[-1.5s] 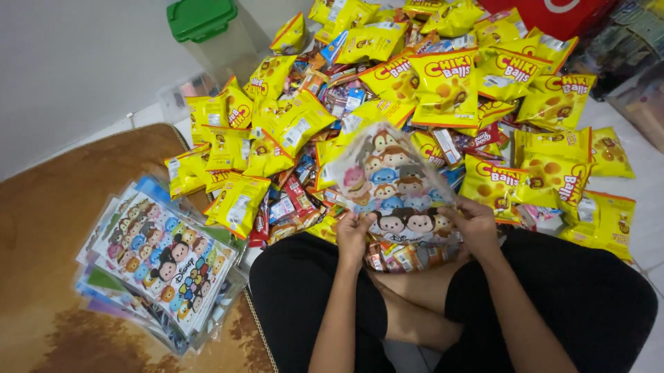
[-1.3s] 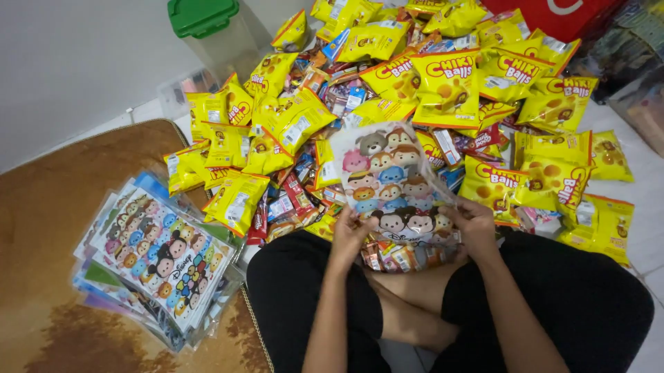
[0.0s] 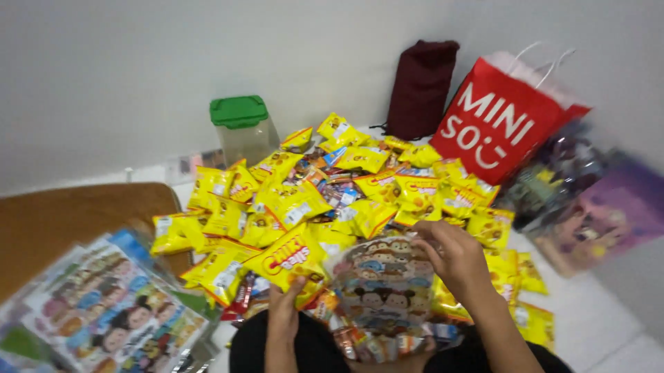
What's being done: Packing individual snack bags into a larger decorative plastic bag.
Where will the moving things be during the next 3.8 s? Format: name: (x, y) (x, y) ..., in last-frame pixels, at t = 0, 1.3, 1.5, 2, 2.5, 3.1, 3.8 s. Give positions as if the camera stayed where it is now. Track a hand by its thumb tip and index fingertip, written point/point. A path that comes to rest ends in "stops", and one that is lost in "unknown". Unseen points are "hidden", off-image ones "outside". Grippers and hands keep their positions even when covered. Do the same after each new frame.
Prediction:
Disney Tsum Tsum plastic gift bag: (384, 290) (404, 311) (409, 311) (422, 310) (414, 301) (410, 293) (403, 282)
yellow Chiki Balls snack bag: (289, 261) (365, 245) (373, 254) (399, 258) (400, 257) (404, 275) hidden
left hand: (303, 277)/(294, 263) (366, 267)/(344, 243) (370, 275)/(353, 259) (385, 271)/(376, 257) (356, 265)/(348, 258) (371, 262)/(367, 262) (371, 226)/(368, 231)
right hand: (417, 243)/(416, 232) (431, 258)/(432, 260) (436, 262)/(441, 261) (446, 266)/(450, 266) (459, 260)/(470, 262) (416, 300)/(445, 245) (395, 278)/(410, 278)

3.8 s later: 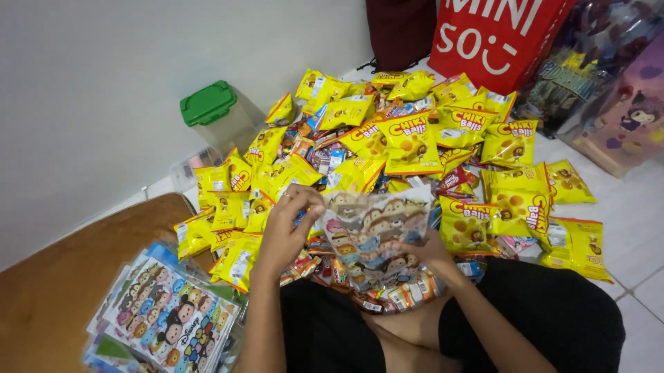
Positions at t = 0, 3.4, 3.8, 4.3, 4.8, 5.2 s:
Disney Tsum Tsum plastic gift bag: (169, 316) (169, 316) (176, 321) (170, 325) (193, 328) (341, 313)
left hand: (321, 203)/(323, 207) (224, 285)/(215, 277) (240, 334)/(218, 324) (209, 335)/(213, 332) (230, 324)/(232, 327) (391, 357)/(393, 368)

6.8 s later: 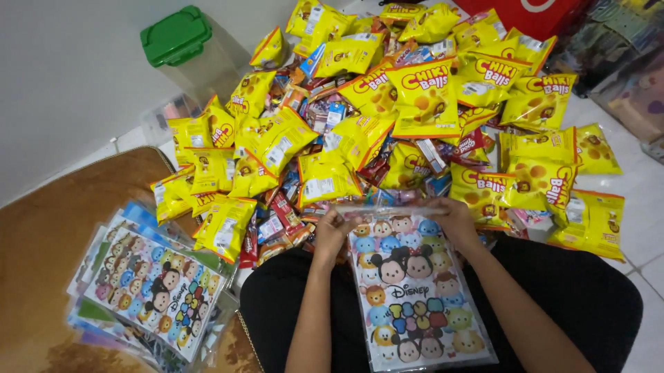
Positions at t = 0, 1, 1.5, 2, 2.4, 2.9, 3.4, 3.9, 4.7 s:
Disney Tsum Tsum plastic gift bag: (412, 282) (416, 289) (409, 289) (390, 277) (384, 279) (394, 272) (404, 268) (407, 269) (410, 268)
small pink and blue milk carton: hidden hidden hidden (451, 190) (434, 207) (398, 215) (407, 212) stops
left hand: (363, 219)/(356, 211) (374, 231)/(369, 231) (348, 233)/(355, 226) (340, 233)/(350, 209) (350, 235)/(364, 208) (357, 233)/(367, 201) (364, 233)/(371, 203) (372, 222)/(371, 201) (343, 211)/(346, 206)
right hand: (420, 218)/(426, 211) (407, 230)/(411, 220) (435, 230)/(423, 210) (449, 200)/(463, 185) (428, 226)/(436, 192) (397, 220)/(396, 203) (408, 225)/(399, 201) (407, 220)/(410, 215) (423, 234)/(409, 214)

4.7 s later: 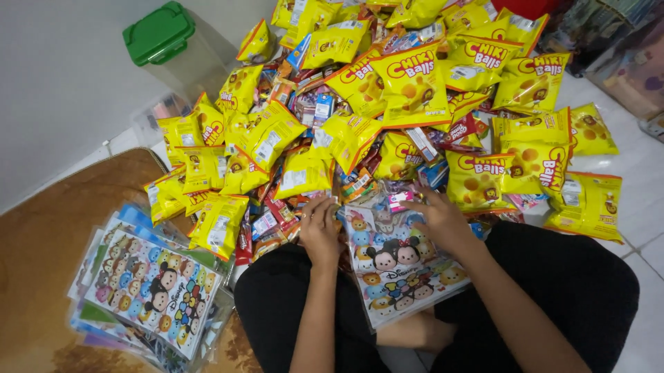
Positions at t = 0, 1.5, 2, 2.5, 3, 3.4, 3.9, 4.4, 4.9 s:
small orange snack packet: (355, 191) (391, 195) (388, 194) (389, 202) (397, 200) (397, 193) (384, 193) (385, 197) (393, 194)
orange and green snack packet: hidden (363, 179) (357, 184) (373, 190) (386, 210) (380, 203) (374, 197) (378, 213) (377, 206)
yellow Chiki Balls snack bag: (348, 138) (338, 138) (329, 147) stops
yellow Chiki Balls snack bag: (305, 172) (292, 172) (279, 176) stops
left hand: (333, 204)/(335, 199) (349, 180)/(356, 156) (351, 200)/(344, 186) (353, 188)/(356, 190) (365, 194)/(377, 205) (385, 210)/(388, 211) (373, 199)/(374, 184) (374, 218)/(363, 204) (357, 201)/(355, 199)
right hand: (416, 224)/(402, 205) (386, 206)/(398, 195) (390, 201)/(400, 202) (392, 206)/(402, 210) (397, 204)/(403, 207) (394, 202)/(405, 208) (389, 232)/(396, 197) (397, 207)/(394, 190) (406, 206)/(404, 189)

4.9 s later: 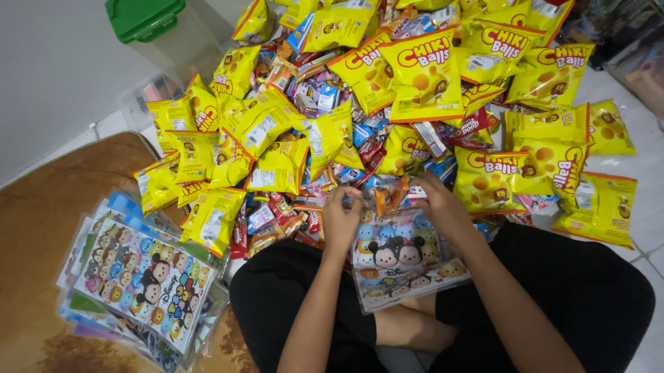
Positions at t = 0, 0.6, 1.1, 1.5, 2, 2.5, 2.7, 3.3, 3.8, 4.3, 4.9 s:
small red snack packet: hidden hidden (370, 154) (357, 176) (389, 193) (382, 192) (380, 191) (381, 191) stops
left hand: (360, 198)/(359, 195) (367, 175)/(374, 171) (369, 170)/(371, 159) (364, 173)/(360, 167) (380, 201)/(381, 186) (307, 218)/(319, 204) (300, 220)/(305, 219) (318, 206)/(323, 199) (372, 212)/(376, 209) (362, 215)/(369, 216) (325, 198)/(341, 193)

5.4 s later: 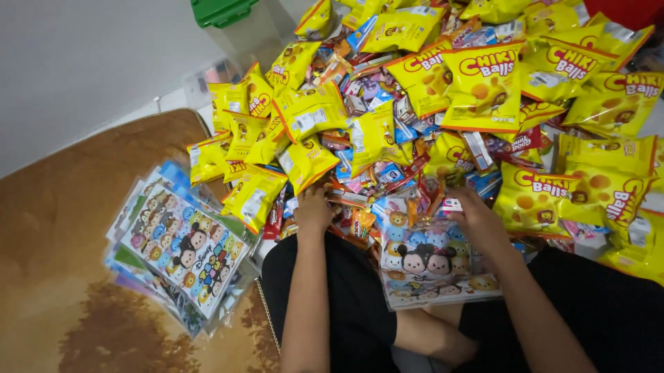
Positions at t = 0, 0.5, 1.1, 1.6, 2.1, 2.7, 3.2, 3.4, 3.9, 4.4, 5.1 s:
Disney Tsum Tsum plastic gift bag: (432, 256) (432, 256) (436, 257) (436, 260) (441, 262) (439, 263) (441, 264) (442, 264) (443, 264) (436, 259) (438, 259)
small orange and yellow snack packet: hidden hidden hidden hidden (418, 214) (419, 216) (437, 213) (441, 209) (438, 210) (422, 205) (434, 220)
left hand: (339, 209)/(326, 191) (340, 211)/(339, 204) (347, 208)/(349, 203) (418, 194)/(416, 185) (408, 213)/(411, 210) (399, 214)/(409, 209) (413, 219)/(430, 215) (414, 221)/(431, 211) (452, 231)/(426, 193) (400, 201)/(403, 195) (395, 212)/(409, 199)
right hand: (444, 216)/(446, 196) (447, 213)/(448, 194) (448, 212)/(450, 193) (449, 215)/(449, 195) (450, 215)/(449, 195) (451, 215)/(451, 196) (450, 215)/(449, 195) (453, 213)/(449, 196) (450, 214)/(448, 197) (450, 215)/(450, 194) (468, 222)/(455, 192)

